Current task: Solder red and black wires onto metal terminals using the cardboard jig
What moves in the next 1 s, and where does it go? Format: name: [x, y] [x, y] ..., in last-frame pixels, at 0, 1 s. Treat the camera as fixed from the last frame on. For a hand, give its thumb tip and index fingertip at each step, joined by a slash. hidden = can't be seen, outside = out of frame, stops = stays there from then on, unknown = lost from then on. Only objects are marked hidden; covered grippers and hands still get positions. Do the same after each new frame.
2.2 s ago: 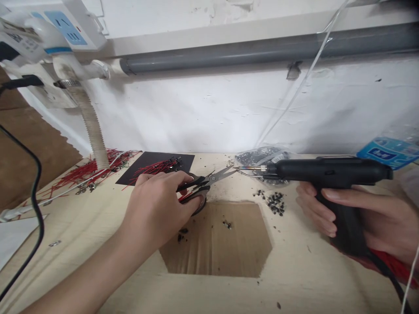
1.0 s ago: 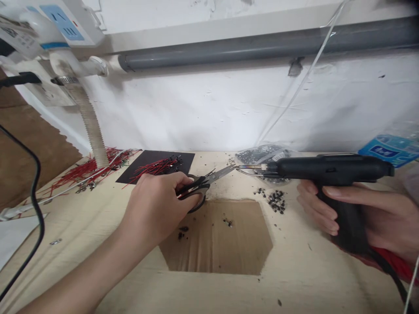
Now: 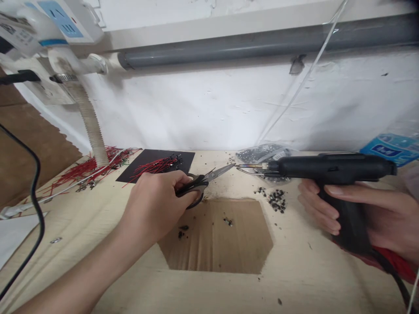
black-handled scissors: [204, 180] [196, 173]
black soldering gun: [336, 175] [330, 169]
left hand: [193, 190]/[190, 189] [190, 178]/[192, 175]
right hand: [321, 188]/[317, 199] [321, 170]/[324, 190]

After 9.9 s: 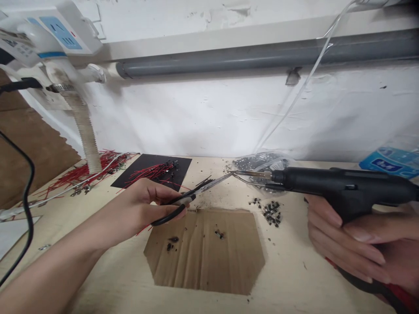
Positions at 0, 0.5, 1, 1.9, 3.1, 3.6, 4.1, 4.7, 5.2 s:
black-handled scissors: hidden [191, 198] [192, 196] [195, 193] [190, 187] [198, 192] [199, 193] stops
black soldering gun: [349, 190] [348, 190] [345, 188] [336, 201] [329, 200] [329, 194] [327, 197] stops
right hand: [353, 228]/[340, 229] [351, 227]/[339, 227] [342, 221]/[334, 220] [327, 243]/[317, 234] [319, 236]/[304, 227] [321, 231]/[303, 221] [319, 233]/[303, 223] [322, 234]/[304, 223] [324, 235]/[304, 224]

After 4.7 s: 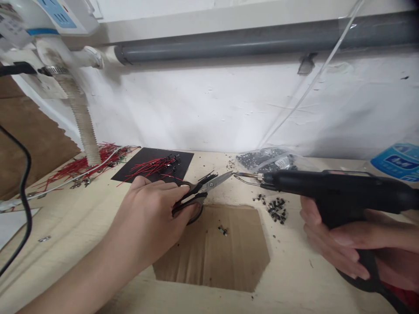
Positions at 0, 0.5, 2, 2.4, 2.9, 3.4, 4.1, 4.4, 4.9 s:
black-handled scissors: [200, 189] [199, 190] [203, 185] [198, 186] [201, 189] [193, 186] [206, 201] [209, 202] [216, 207]
black soldering gun: [340, 194] [340, 194] [345, 195] [343, 194] [342, 197] [343, 197] [345, 195] [346, 198] [350, 200]
left hand: [189, 201]/[187, 207] [186, 201]/[187, 203] [188, 198]/[185, 189] [187, 198]/[184, 195] [192, 203]/[192, 200] [186, 195]/[185, 191] [201, 215]/[200, 223] [209, 213]/[197, 234] [227, 214]/[211, 239]
right hand: [336, 233]/[314, 221] [337, 234]/[315, 222] [338, 236]/[315, 223] [336, 232]/[316, 223] [336, 238]/[314, 227] [340, 239]/[317, 226] [335, 234]/[315, 221] [338, 241]/[320, 227] [333, 237]/[316, 225]

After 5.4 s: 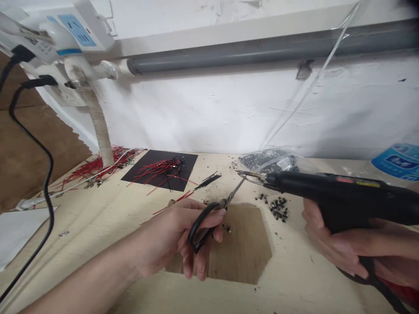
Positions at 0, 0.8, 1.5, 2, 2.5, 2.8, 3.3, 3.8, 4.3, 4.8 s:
black-handled scissors: [221, 205] [223, 209] [224, 213] [224, 215] [219, 216] [201, 186] [203, 189] [205, 189] [186, 170] [183, 175]
black soldering gun: [344, 198] [345, 200] [347, 203] [346, 202] [343, 186] [347, 181] [348, 183] [348, 184] [334, 183] [333, 187]
left hand: [228, 209]/[221, 241] [233, 213]/[220, 246] [236, 221]/[223, 253] [238, 221]/[224, 255] [230, 222]/[212, 253] [210, 193]/[200, 217] [212, 194]/[201, 217] [214, 195]/[202, 217] [187, 178]/[181, 177] [183, 179]/[180, 173]
right hand: [330, 237]/[317, 227] [333, 240]/[315, 232] [337, 243]/[317, 236] [339, 246]/[318, 236] [325, 213]/[316, 212] [329, 197]/[327, 208] [329, 203]/[326, 209] [330, 205]/[320, 207] [315, 194]/[306, 205] [313, 204]/[306, 212]

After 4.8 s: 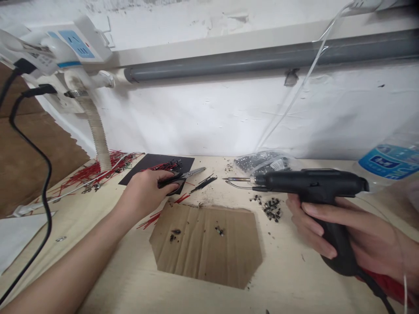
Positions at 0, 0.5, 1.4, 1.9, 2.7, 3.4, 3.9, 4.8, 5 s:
small black and metal terminal: [221, 232] [221, 232] [221, 232] hidden hidden hidden hidden [215, 242] [215, 243]
left hand: [179, 183]/[177, 177] [175, 181]/[175, 176] [207, 214]/[211, 221] [221, 230]/[229, 235] [223, 235]/[230, 240] [220, 249]/[218, 255] [227, 287]/[222, 254] [225, 275]/[216, 251] [224, 272]/[216, 251]

